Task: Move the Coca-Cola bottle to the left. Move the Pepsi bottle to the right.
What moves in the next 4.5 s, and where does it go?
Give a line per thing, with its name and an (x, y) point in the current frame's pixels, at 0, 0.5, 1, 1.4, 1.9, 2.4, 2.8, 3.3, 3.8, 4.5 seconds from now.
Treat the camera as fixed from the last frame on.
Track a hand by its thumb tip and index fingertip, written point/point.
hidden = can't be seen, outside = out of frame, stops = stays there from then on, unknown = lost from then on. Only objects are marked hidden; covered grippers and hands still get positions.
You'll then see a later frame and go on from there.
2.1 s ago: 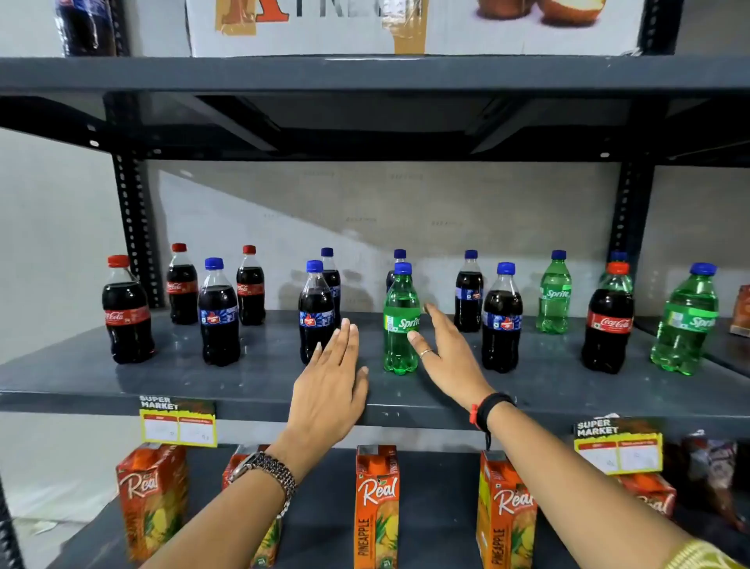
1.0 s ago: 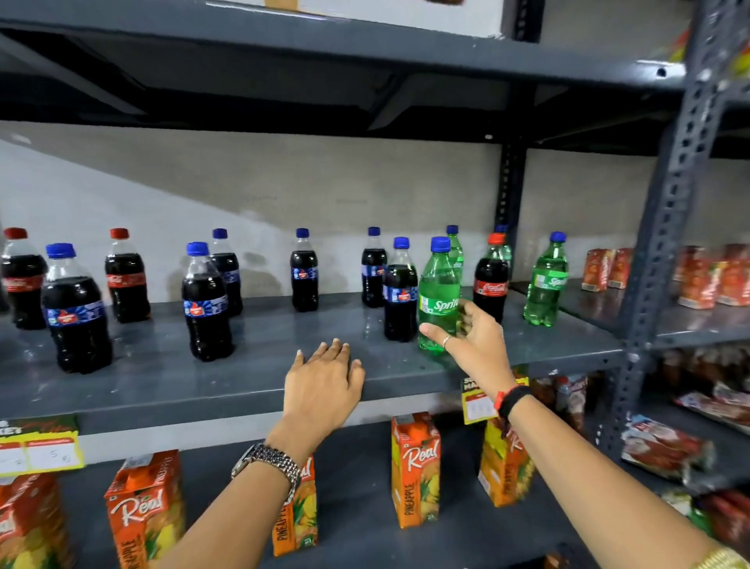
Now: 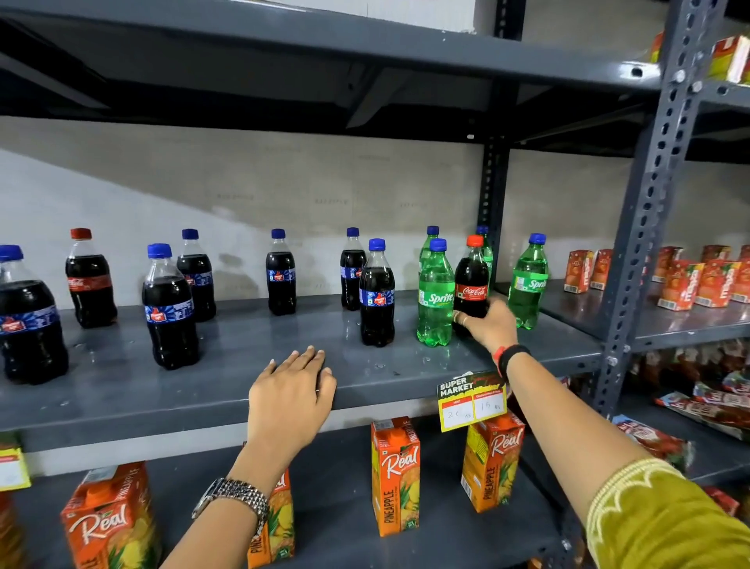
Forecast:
red-capped Coca-Cola bottle: (471, 287) (416, 281) (179, 312) (84, 326) stops
blue-capped cola bottle: (26, 319) (26, 319) (26, 319) (26, 319) (26, 319) (21, 322) outside (242, 303) (287, 303) (287, 303)
left hand: (321, 372)/(318, 356) (277, 384)/(275, 363) (10, 420)/(18, 404) outside outside outside outside outside (125, 413)/(143, 388) (175, 396)/(189, 380)
right hand: (454, 315)/(471, 306) (385, 319)/(405, 296) (131, 364)/(162, 330) (45, 368)/(91, 341) (31, 338)/(110, 279) outside outside (234, 243)/(217, 230) (284, 254)/(275, 238) (270, 343)/(302, 313)

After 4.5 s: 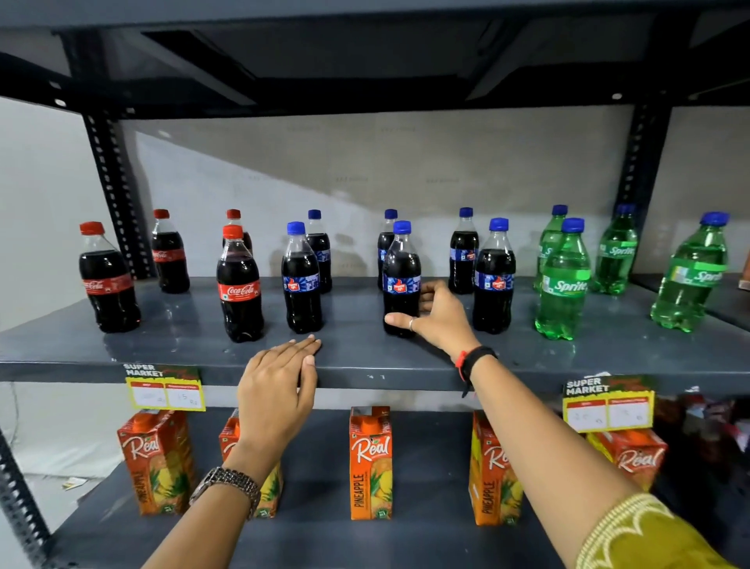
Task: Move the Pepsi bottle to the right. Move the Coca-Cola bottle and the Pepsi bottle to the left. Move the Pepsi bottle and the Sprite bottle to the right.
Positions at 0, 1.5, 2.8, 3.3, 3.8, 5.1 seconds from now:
red-capped Coca-Cola bottle: (239, 287) (193, 284) (179, 284) stops
left hand: (307, 356)/(315, 344) (211, 315)/(178, 296) (177, 307)/(150, 284) (125, 325)/(83, 314) (127, 316)/(88, 309) (314, 315)/(287, 294)
right hand: (385, 319)/(415, 292) (392, 305)/(409, 285) (390, 311)/(415, 281) (220, 335)/(223, 305) (168, 329)/(196, 301) (377, 305)/(414, 276)

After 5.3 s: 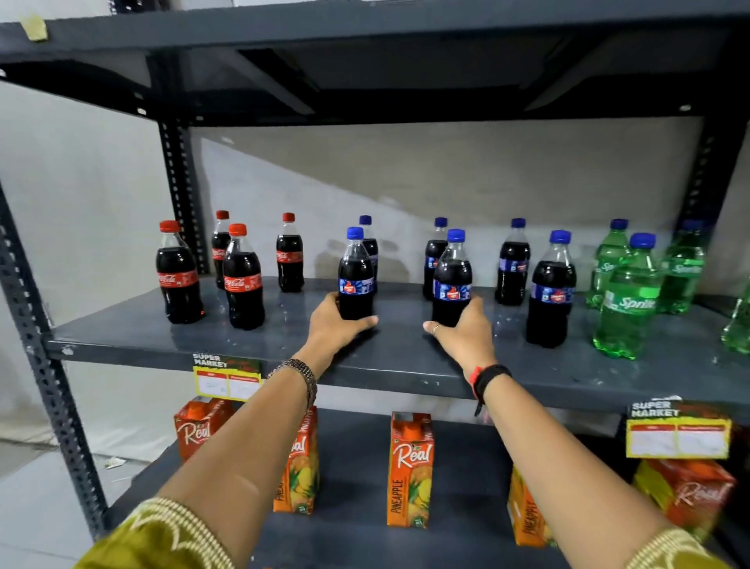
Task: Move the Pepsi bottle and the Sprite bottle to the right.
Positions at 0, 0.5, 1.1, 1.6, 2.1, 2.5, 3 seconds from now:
green Sprite bottle: (628, 299) (628, 299) (628, 299) (634, 298) (668, 294) stops
left hand: (376, 320)/(347, 299) (373, 322)/(340, 297) (478, 333)/(481, 307) (572, 331)/(532, 308) (575, 331)/(529, 308) (550, 331)/(521, 306) (561, 335)/(524, 308)
right hand: (428, 322)/(458, 303) (425, 319)/(457, 298) (612, 320)/(640, 294) (613, 334)/(642, 315) (641, 331)/(681, 311) (648, 336)/(693, 311) (649, 338)/(684, 315)

